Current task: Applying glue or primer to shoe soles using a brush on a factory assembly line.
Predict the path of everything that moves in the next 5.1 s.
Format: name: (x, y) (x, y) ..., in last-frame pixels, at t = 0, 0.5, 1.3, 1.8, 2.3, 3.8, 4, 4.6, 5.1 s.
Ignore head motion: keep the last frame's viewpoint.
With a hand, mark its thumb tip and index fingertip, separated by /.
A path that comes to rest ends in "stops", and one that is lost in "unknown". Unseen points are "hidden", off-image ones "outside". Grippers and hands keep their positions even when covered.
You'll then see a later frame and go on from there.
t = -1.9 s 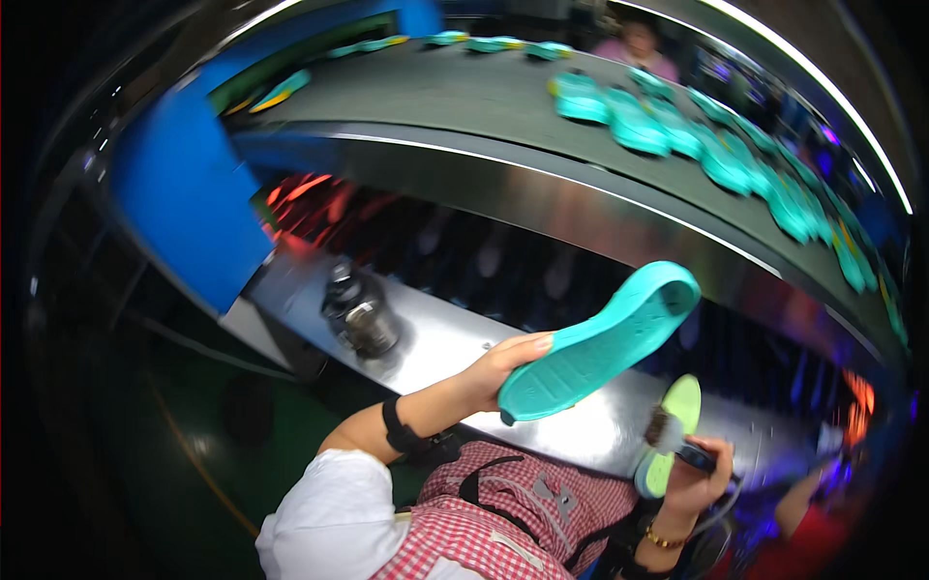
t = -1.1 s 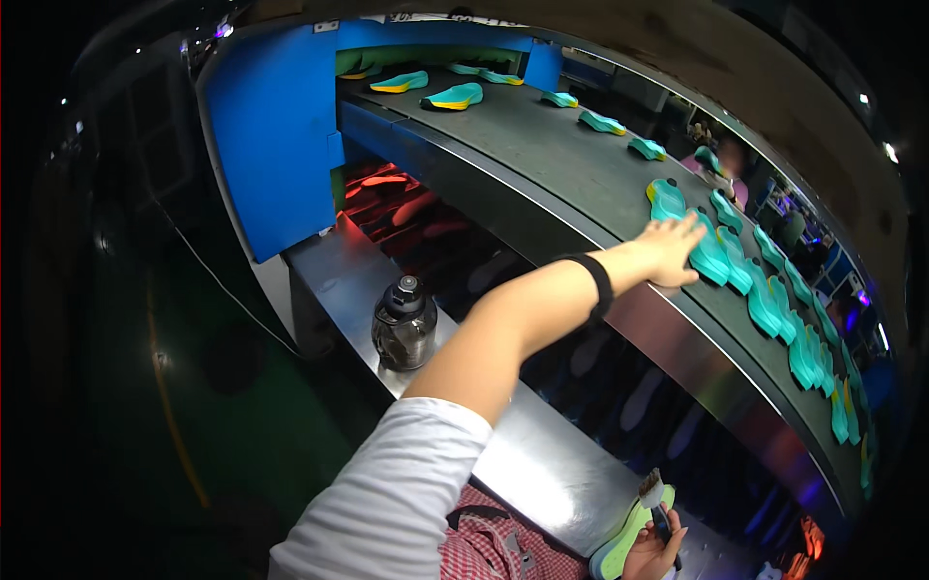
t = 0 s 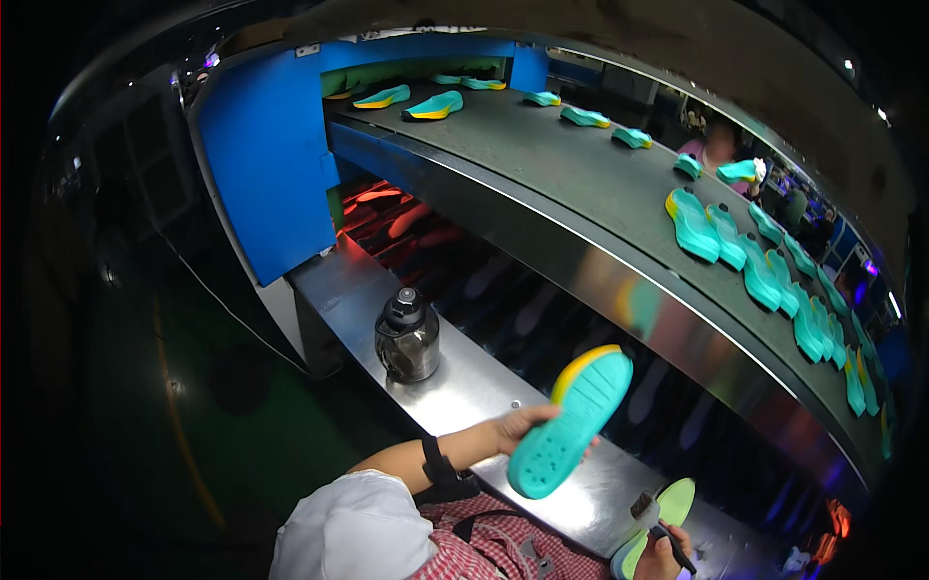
black-handled glue brush: (662, 532) (638, 493) (663, 494) (627, 542) (620, 548) (624, 547) (642, 531) (636, 509) (623, 517)
teal and yellow shoe sole: (570, 420) (587, 483) (591, 485) (589, 438) (583, 410) (602, 506) (594, 496) (581, 474) (582, 459)
left hand: (558, 412)/(597, 424) (583, 432)/(626, 471) (595, 429)/(636, 465) (585, 395)/(642, 434) (567, 365)/(645, 395) (610, 474)/(608, 493) (607, 449)/(610, 472) (585, 409)/(633, 451) (582, 394)/(641, 432)
right hand: (670, 521)/(670, 510) (640, 499)/(645, 488) (636, 505)/(643, 492) (606, 540)/(617, 524) (607, 545)/(618, 529) (617, 559)/(618, 546) (624, 549)/(631, 534) (620, 510)/(627, 496) (608, 520)/(619, 506)

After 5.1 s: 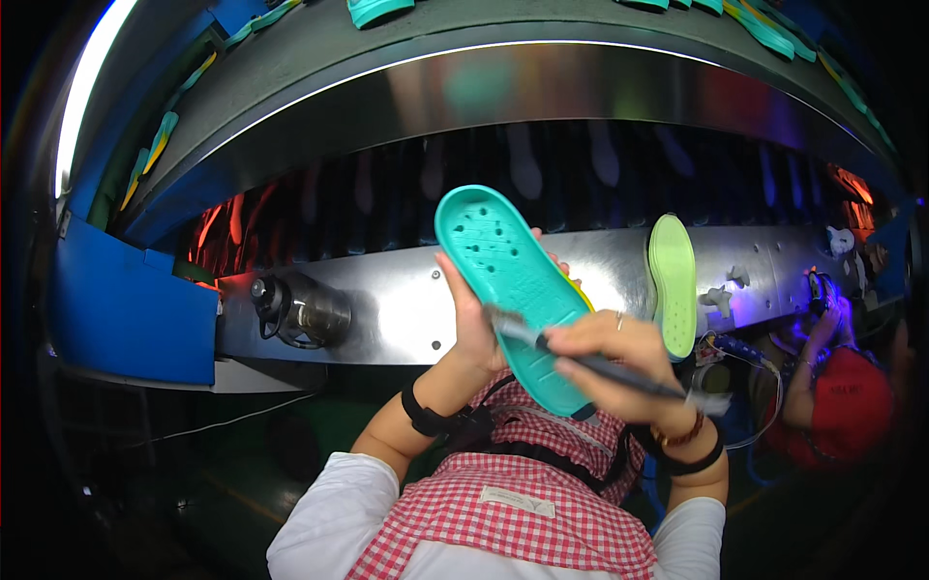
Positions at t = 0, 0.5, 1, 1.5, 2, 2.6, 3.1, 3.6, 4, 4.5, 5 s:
black-handled glue brush: (584, 358) (615, 351) (584, 362) (590, 396) (606, 396) (631, 377) (634, 296) (682, 309) (679, 292) (672, 288) (639, 282)
teal and yellow shoe sole: (517, 297) (483, 250) (519, 212) (551, 208) (581, 332) (540, 323) (551, 277) (396, 178) (153, 151) stops
teal and yellow shoe sole: (377, 10) (377, 10) (377, 10) (377, 10) (377, 10) (377, 10) (377, 10) (377, 10) (377, 10) (283, 34) (240, 193)
left hand: (434, 250)/(541, 233) (385, 219)/(496, 191) (453, 239)/(529, 216) (482, 223)/(554, 217) (554, 302)/(581, 317) (506, 301)/(537, 309) (502, 272)/(548, 275) (289, 237)/(358, 198) (174, 124)/(207, 101) (364, 26)/(339, 29) (314, 196)/(343, 153)
right hand: (570, 370)/(566, 350) (611, 373)/(607, 352) (574, 378)/(570, 353) (577, 410)/(574, 393) (611, 411)/(585, 408) (637, 392)/(612, 383) (628, 300)/(622, 281) (711, 333)/(695, 307) (709, 299)/(695, 278) (695, 294)/(673, 279) (678, 260)/(668, 256)

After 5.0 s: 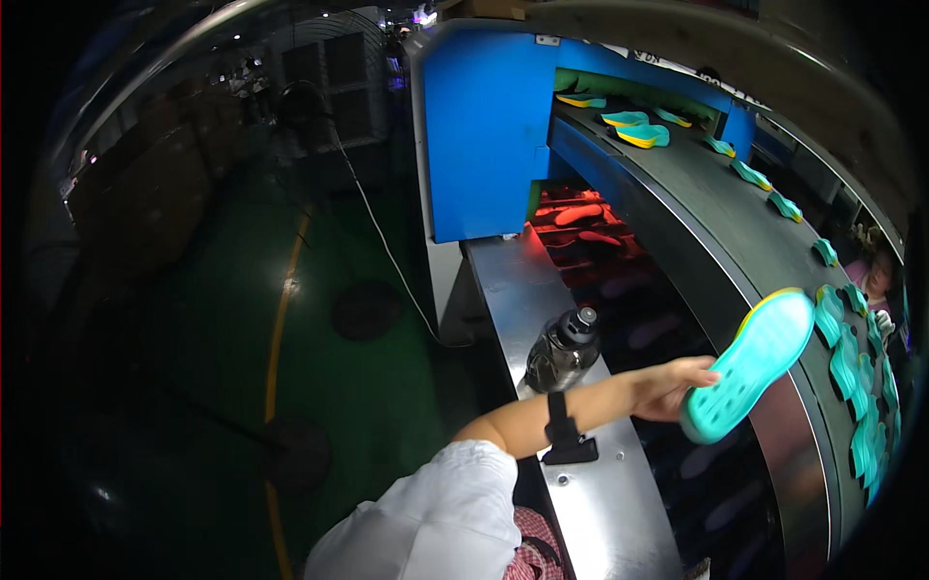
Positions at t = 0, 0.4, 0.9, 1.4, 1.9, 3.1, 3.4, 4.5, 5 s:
black-handled glue brush: outside (672, 578) (682, 573) outside outside outside outside outside outside
teal and yellow shoe sole: (749, 364) (631, 555) (625, 555) (643, 519) (646, 543) (694, 486) (690, 556) (646, 534) (645, 528)
left hand: (718, 382)/(738, 379) (664, 507)/(668, 547) (669, 506)/(678, 553) (678, 474)/(692, 520) (693, 489)/(704, 545) (696, 465)/(723, 507) (688, 523)/(690, 550) (698, 478)/(687, 515) (684, 484)/(693, 533)
right hand: outside outside (680, 574)/(689, 566) outside outside outside outside outside outside

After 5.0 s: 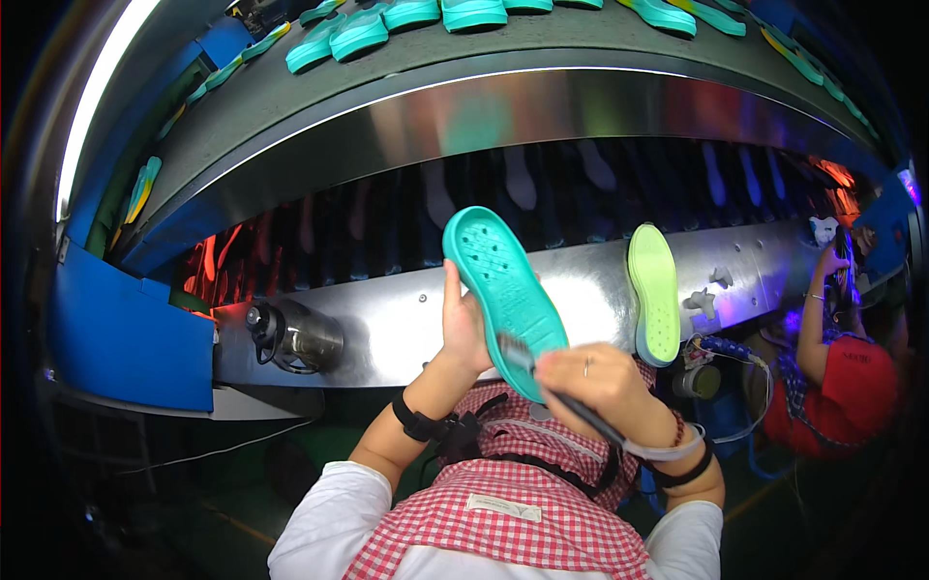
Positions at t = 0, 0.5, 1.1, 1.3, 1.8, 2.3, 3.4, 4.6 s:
black-handled glue brush: (560, 391) (602, 366) (599, 353) (581, 338) (585, 369) (594, 390) (630, 267) (647, 312)
teal and yellow shoe sole: (507, 302) (496, 291) (482, 253) (502, 233) (527, 212) (570, 332) (539, 308) hidden
teal and yellow shoe sole: (315, 46) (315, 46) (315, 46) (315, 46) (315, 46) (315, 46) (315, 46) (296, 57)
left hand: (448, 263)/(525, 258) (418, 255)/(508, 232) (395, 225)/(491, 197) (441, 263)/(520, 229) (452, 243)/(527, 229) (545, 308)/(569, 322) (501, 294)/(542, 298) (311, 77)/(293, 79)
right hand: (558, 387)/(555, 374) (566, 396)/(562, 375) (600, 364)/(592, 342) (591, 353)/(584, 332) (574, 396)/(567, 378) (596, 407)/(575, 400) (630, 283)/(626, 261) (660, 317)/(647, 302)

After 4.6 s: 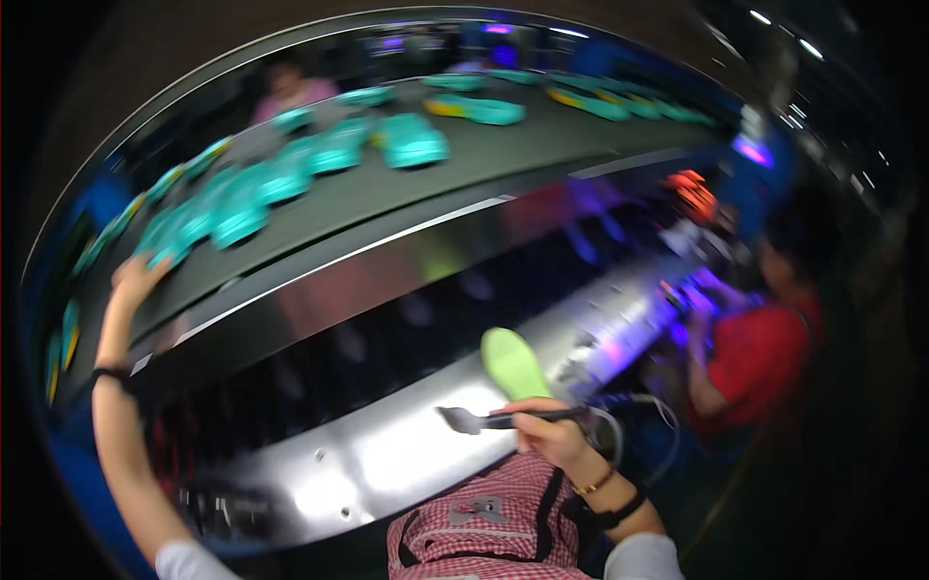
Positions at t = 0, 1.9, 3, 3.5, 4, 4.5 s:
black-handled glue brush: (505, 420) (480, 424) (459, 451) (415, 465) (437, 495) (447, 504)
teal and yellow shoe sole: (157, 242) (283, 477) (423, 471) (408, 463) (407, 474) (355, 457)
left hand: (171, 264)/(158, 262) (265, 483)/(306, 464) (367, 452)/(415, 437) (351, 452)/(394, 428) (344, 451)/(397, 427) (287, 462)/(350, 418)
right hand: (517, 420)/(502, 412) (473, 435)/(460, 420) (452, 463)/(438, 453) (413, 469)/(407, 458) (428, 502)/(414, 489) (452, 502)/(438, 492)

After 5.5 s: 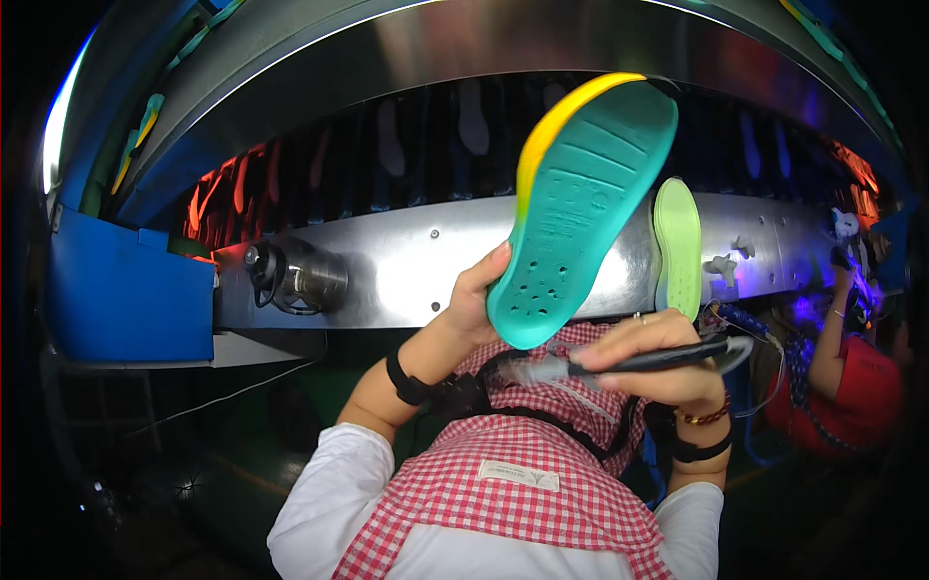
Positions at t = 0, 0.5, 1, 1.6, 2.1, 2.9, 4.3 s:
black-handled glue brush: (610, 365) (621, 372) (642, 335) (634, 348) (589, 380) (606, 313) (622, 386)
teal and yellow shoe sole: (578, 207) (591, 309) (567, 293) (501, 248) (488, 244) (521, 186) (575, 306)
left hand: (493, 235)/(560, 228) (559, 281)/(585, 295) (502, 255)/(544, 273) (438, 208)/(518, 199) (418, 215)/(517, 195) (444, 203)/(538, 179) (553, 277)/(573, 286)
right hand: (600, 373)/(590, 348) (620, 383)/(607, 371) (637, 356)/(633, 336) (626, 367)/(629, 340) (577, 376)/(573, 359) (610, 332)/(603, 305) (619, 389)/(596, 383)

